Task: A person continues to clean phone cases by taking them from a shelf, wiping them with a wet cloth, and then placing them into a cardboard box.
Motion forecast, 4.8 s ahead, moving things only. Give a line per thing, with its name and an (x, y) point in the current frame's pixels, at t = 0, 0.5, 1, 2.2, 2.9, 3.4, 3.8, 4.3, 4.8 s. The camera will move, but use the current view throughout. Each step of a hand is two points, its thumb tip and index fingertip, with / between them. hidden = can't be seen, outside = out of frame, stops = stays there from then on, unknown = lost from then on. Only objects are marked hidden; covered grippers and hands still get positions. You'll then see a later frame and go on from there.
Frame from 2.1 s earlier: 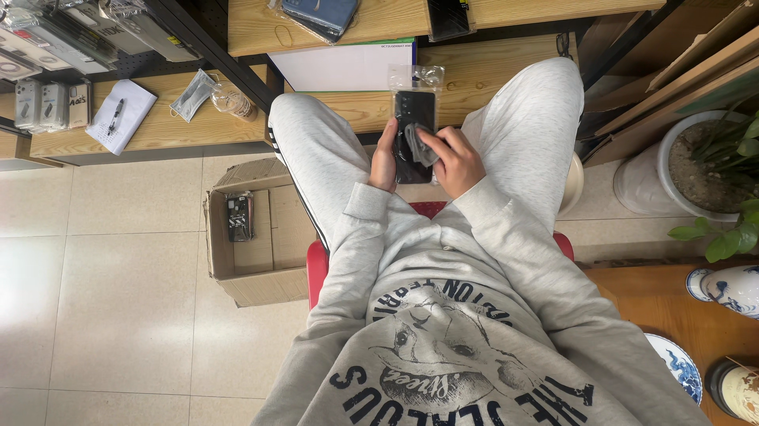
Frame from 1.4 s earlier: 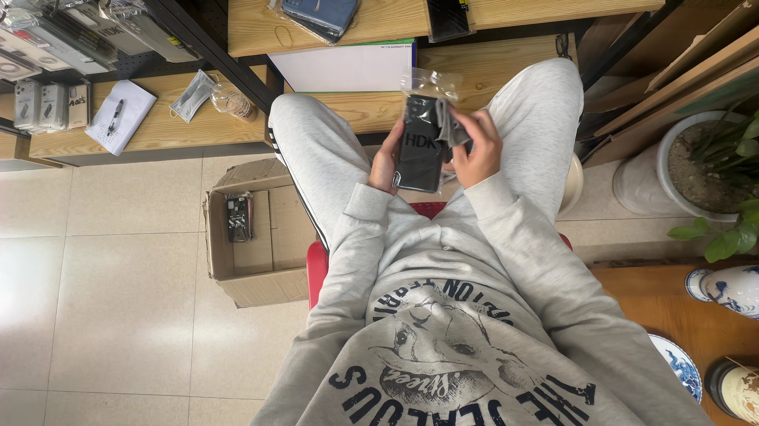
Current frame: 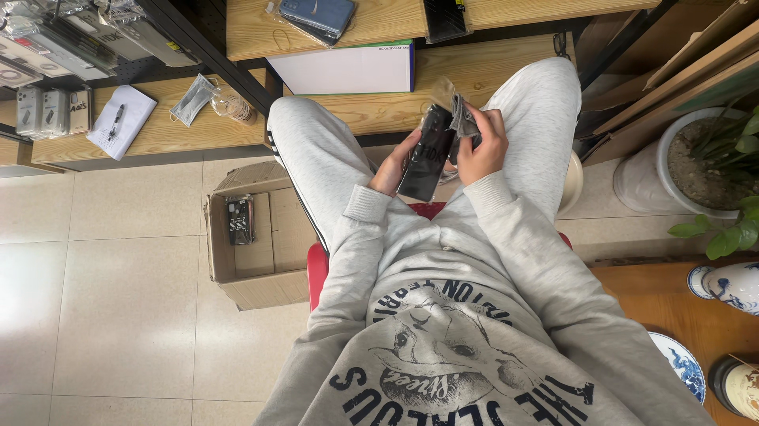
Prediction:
black phone case in plastic sleeve: (427, 151) (426, 155) (418, 153) (408, 132) (420, 144) (393, 128) (399, 130) (423, 143) (430, 148)
gray cleaning cloth: (463, 123) (456, 125) (438, 130) (417, 150) (442, 126) (417, 149) (420, 149) (442, 126) (452, 121)
left hand: (426, 128)/(434, 118) (435, 140)/(449, 128) (430, 140)/(438, 123) (401, 124)/(395, 110) (416, 130)/(410, 110) (382, 125)/(378, 118) (386, 118)/(386, 112) (416, 125)/(416, 114) (432, 136)/(432, 120)
right hand: (469, 132)/(463, 104) (464, 126)/(456, 106) (451, 135)/(435, 114) (439, 156)/(410, 139) (454, 138)/(435, 113) (438, 156)/(408, 144) (437, 154)/(412, 143) (457, 140)/(439, 114) (461, 135)/(449, 107)

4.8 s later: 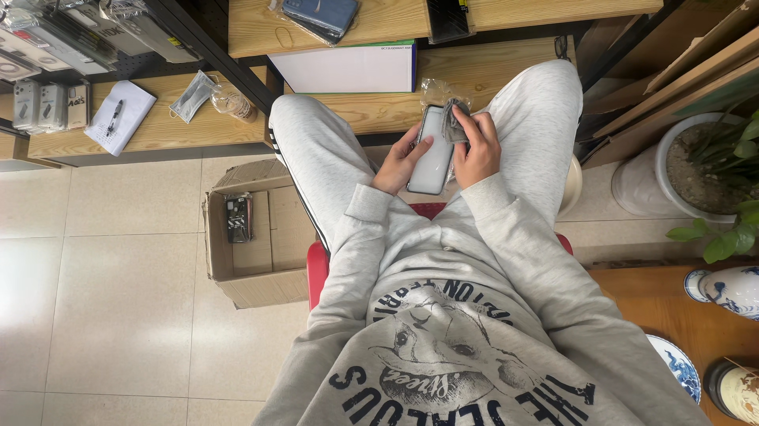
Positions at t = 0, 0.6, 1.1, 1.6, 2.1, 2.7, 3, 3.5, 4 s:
black phone case in plastic sleeve: (433, 149) (432, 154) (418, 138) (416, 136) (429, 151) (402, 132) (402, 131) (420, 141) (426, 149)
gray cleaning cloth: (455, 122) (437, 129) (410, 163) (411, 153) (445, 128) (409, 160) (412, 156) (433, 135) (453, 122)
left hand: (435, 137)/(434, 121) (428, 142)/(440, 121) (375, 118)/(407, 108) (376, 113)/(406, 103) (407, 116)/(433, 113) (383, 118)/(378, 110) (381, 118)/(379, 109) (404, 121)/(402, 110) (425, 125)/(437, 117)
right hand: (464, 136)/(452, 108) (451, 140)/(431, 117) (432, 164)/(401, 154) (436, 158)/(406, 147) (462, 141)/(439, 115) (429, 161)/(401, 154) (433, 158)/(404, 148) (453, 147)/(427, 123) (468, 136)/(447, 108)

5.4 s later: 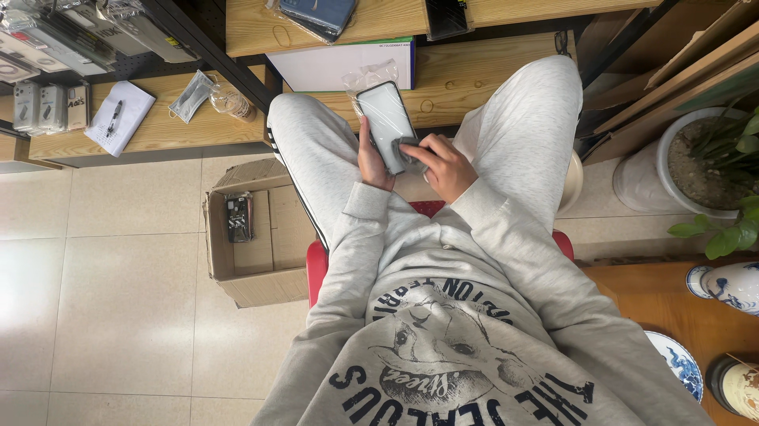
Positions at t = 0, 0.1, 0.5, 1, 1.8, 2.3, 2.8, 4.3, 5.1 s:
black phone case in plastic sleeve: (389, 127) (389, 126) (409, 133) (422, 142) (425, 151) (426, 150) (411, 135) (389, 126) (426, 54)
gray cleaning cloth: (407, 154) (412, 150) (432, 135) (453, 120) (429, 134) (455, 120) (438, 132) (421, 160) (445, 122)
left hand: (365, 110)/(387, 111) (367, 109)/(387, 110) (391, 114)/(409, 119) (403, 117)/(420, 117) (403, 121)/(439, 130) (429, 135)/(429, 125) (394, 110)/(402, 114) (369, 118)/(367, 119) (368, 122)/(374, 111)
right hand: (431, 160)/(402, 148) (436, 158)/(406, 143) (452, 140)/(427, 121) (464, 129)/(449, 106) (449, 147)/(425, 120) (467, 134)/(451, 104) (450, 136)/(431, 118) (400, 179)/(403, 141) (445, 73)/(450, 84)

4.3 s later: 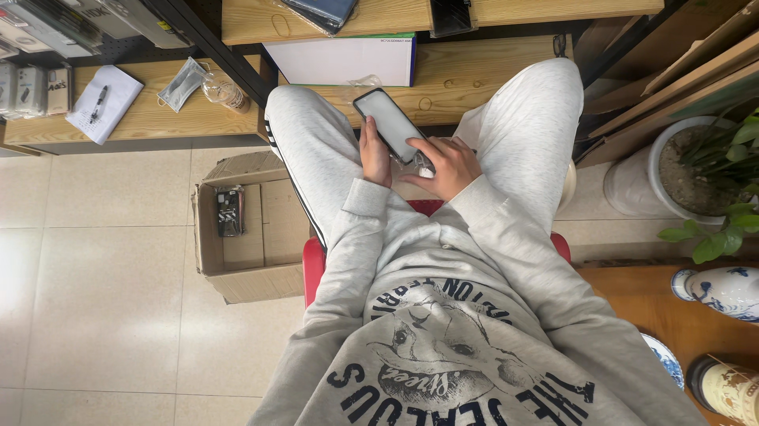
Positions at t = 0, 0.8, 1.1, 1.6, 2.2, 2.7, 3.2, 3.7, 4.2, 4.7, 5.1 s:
black phone case in plastic sleeve: (390, 124) (430, 52) (445, 3) outside (443, 4) stops
gray cleaning cloth: (423, 160) (447, 122) (449, 69) (450, 72) (363, 57) (360, 50) (392, 84) (436, 159) (441, 158) (426, 125) (409, 149)
blue phone case in plastic sleeve: (321, 5) (321, 5) (321, 5) (321, 5) (321, 5) (333, 13) (345, 29) (382, 99) (378, 105) (417, 116) (389, 110)
left hand: (372, 115)/(368, 116) (371, 119)/(376, 108) (372, 120)/(382, 107) (370, 119)/(392, 107) (373, 121)/(397, 110) (373, 120)/(398, 112) (371, 124)/(387, 112) (373, 118)/(373, 104) (369, 109)/(354, 98) (406, 110)/(402, 96) (372, 111)/(369, 98)
right hand: (401, 178)/(407, 139) (449, 73)/(454, 84) (458, 22)/(465, 37) (450, 18)/(459, 41) (338, 6)/(346, 29) (337, 10)/(358, 19) (373, 41)/(379, 47) (407, 125)/(419, 137) (419, 136)/(423, 129) (435, 141)/(444, 103) (421, 153)/(393, 139)

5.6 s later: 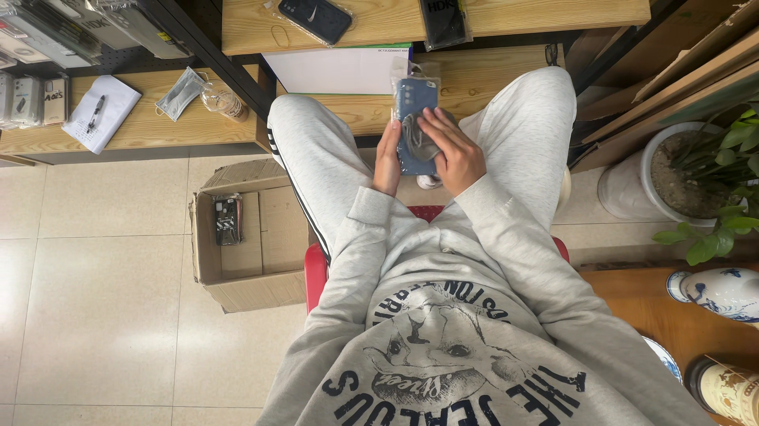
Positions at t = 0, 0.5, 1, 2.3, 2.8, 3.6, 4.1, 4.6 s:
gray cleaning cloth: (419, 138) (418, 139) (403, 157) (436, 126) (404, 168) (435, 137) (423, 143) (457, 124)
blue phone case in plastic sleeve: (417, 125) (414, 127) (392, 126) (425, 138) (391, 126) (428, 138) (420, 135) (435, 150)
left hand: (395, 125)/(397, 111) (396, 120)/(402, 109) (375, 121)/(370, 108) (415, 127)/(417, 109) (367, 115)/(380, 103) (415, 124)/(429, 116) (404, 128)/(418, 127) (446, 148)/(443, 120)
right hand: (441, 144)/(418, 121) (435, 147)/(415, 128) (422, 162)/(400, 145) (442, 134)/(434, 114) (411, 167)/(395, 153) (447, 140)/(438, 122) (440, 146)/(423, 128) (464, 127)/(458, 106)

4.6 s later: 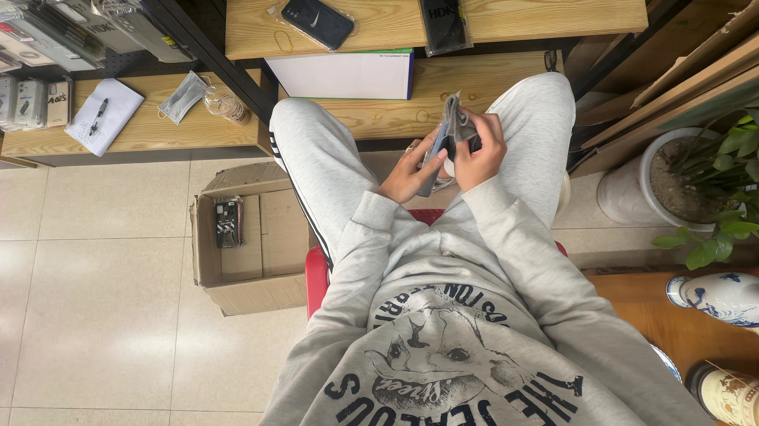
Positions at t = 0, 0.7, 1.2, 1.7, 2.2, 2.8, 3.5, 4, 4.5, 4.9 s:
gray cleaning cloth: (458, 127) (409, 154) (448, 125) (429, 136) (430, 143) (470, 117) (465, 117) (478, 115) (445, 133) (430, 143)
blue phone case in plastic sleeve: (436, 151) (400, 126) (435, 143) (415, 131) (403, 127) (441, 150) (443, 157) (441, 150) (417, 134) (401, 131)
left hand: (447, 151)/(443, 123) (382, 131)/(376, 120) (425, 128)/(429, 111) (397, 120)/(396, 106) (378, 124)/(375, 120) (429, 133)/(433, 120) (446, 143)/(452, 125) (428, 133)/(436, 117) (392, 126)/(396, 113) (374, 124)/(389, 116)
right hand: (464, 130)/(458, 109) (433, 155)/(414, 143) (459, 135)/(450, 115) (441, 143)/(432, 127) (432, 140)/(428, 131) (472, 123)/(474, 110) (472, 120)/(469, 107) (477, 119)/(480, 107) (443, 132)/(443, 124) (431, 142)/(427, 136)

